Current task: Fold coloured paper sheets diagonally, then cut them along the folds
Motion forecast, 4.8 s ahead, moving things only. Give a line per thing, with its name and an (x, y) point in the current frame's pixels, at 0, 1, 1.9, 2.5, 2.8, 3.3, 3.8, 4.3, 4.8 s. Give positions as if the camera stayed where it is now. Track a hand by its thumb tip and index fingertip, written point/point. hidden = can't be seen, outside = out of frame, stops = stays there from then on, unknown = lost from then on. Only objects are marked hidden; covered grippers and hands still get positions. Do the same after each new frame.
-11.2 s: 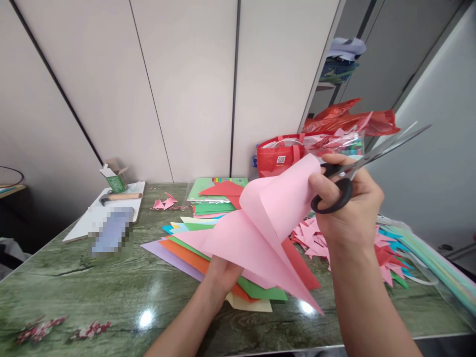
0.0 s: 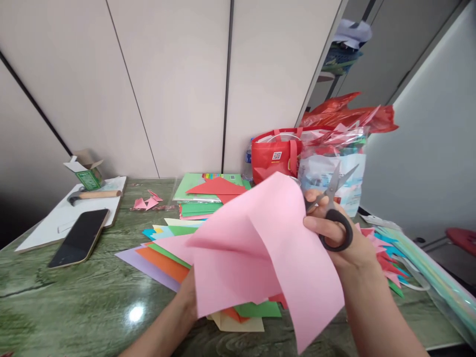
black-handled scissors: (331, 206) (242, 252) (241, 239) (243, 241) (243, 241) (243, 242) (244, 239) (243, 237) (243, 233)
pink folded paper sheet: (257, 248) (204, 220) (208, 240) (210, 239) stops
left hand: (222, 253)/(222, 244) (196, 210)/(190, 201) (201, 234)/(196, 225) (204, 233)/(197, 224) (206, 233)/(197, 224) (205, 235)/(197, 225) stops
right hand: (304, 221)/(308, 201) (226, 262)/(225, 251) (223, 246)/(221, 232) (225, 247)/(225, 236) (225, 246)/(226, 236) (226, 246)/(226, 237) (227, 245)/(227, 233) (228, 245)/(228, 238) (232, 247)/(229, 237)

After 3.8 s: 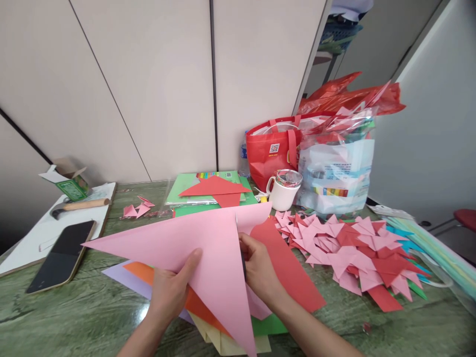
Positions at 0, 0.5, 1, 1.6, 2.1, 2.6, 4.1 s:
black-handled scissors: (241, 250) (240, 248) (240, 243) (243, 241) (244, 239) (247, 245) (291, 210)
pink folded paper sheet: (206, 250) (205, 253) (205, 253) (204, 258) (204, 259) (198, 264) (194, 190)
pink rectangular paper strip: hidden hidden hidden hidden hidden (250, 224) (274, 235)
left hand: (197, 249)/(192, 238) (199, 251)/(191, 237) (199, 252)/(191, 235) (201, 254)/(194, 239) (201, 253)/(195, 238) (197, 248)/(190, 234) (173, 194)/(171, 190)
right hand: (223, 259)/(222, 244) (223, 259)/(223, 249) (228, 260)/(225, 248) (231, 256)/(226, 244) (232, 257)/(226, 245) (233, 244)/(234, 244) (289, 214)/(281, 206)

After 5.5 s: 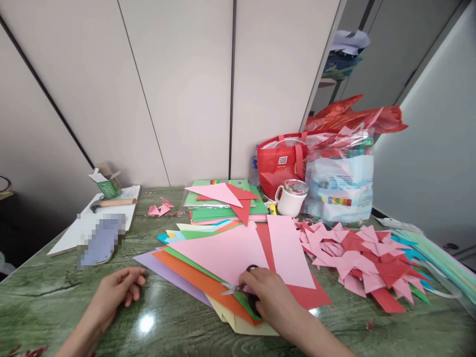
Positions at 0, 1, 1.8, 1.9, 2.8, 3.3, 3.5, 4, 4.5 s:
black-handled scissors: (246, 288) (262, 204) (259, 198) (259, 188) (264, 223) (263, 229) (239, 252) stops
pink folded paper sheet: (227, 253) (229, 211) (235, 226) (237, 226) (203, 208) (217, 206) (212, 190) (224, 198) (216, 196)
left hand: (146, 267)/(144, 273) (272, 287)/(279, 267) (273, 276)/(281, 275) (247, 255)/(247, 251) (213, 224)/(210, 217) (211, 212)/(207, 217) (210, 204)/(207, 210) (227, 217)/(222, 216) (223, 222)/(220, 218)
right hand: (262, 295)/(241, 291) (249, 207)/(256, 203) (246, 195)/(251, 193) (243, 194)/(249, 186) (247, 226)/(258, 222) (248, 229)/(251, 224) (230, 261)/(228, 249) stops

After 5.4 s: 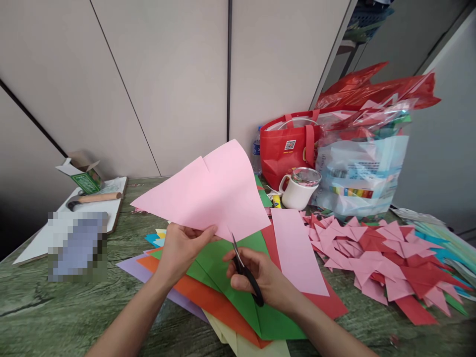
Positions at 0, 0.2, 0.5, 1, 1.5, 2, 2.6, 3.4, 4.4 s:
pink folded paper sheet: (212, 193) (212, 193) (212, 194) (211, 194) (212, 197) (212, 197) (223, 207) (225, 211) (221, 206)
left hand: (219, 229)/(216, 228) (218, 229)/(215, 229) (219, 229)/(216, 231) (217, 229)/(215, 232) (218, 228)/(215, 228) (220, 228)/(215, 226) (228, 232)/(225, 231) (233, 241)/(229, 254) (230, 244)/(229, 253)
right hand: (228, 285)/(226, 264) (227, 284)/(225, 265) (227, 283)/(225, 264) (227, 283)/(225, 265) (225, 282)/(227, 266) (225, 279)/(229, 269) (225, 283)/(228, 269) (223, 290)/(230, 273) (221, 290)/(227, 271)

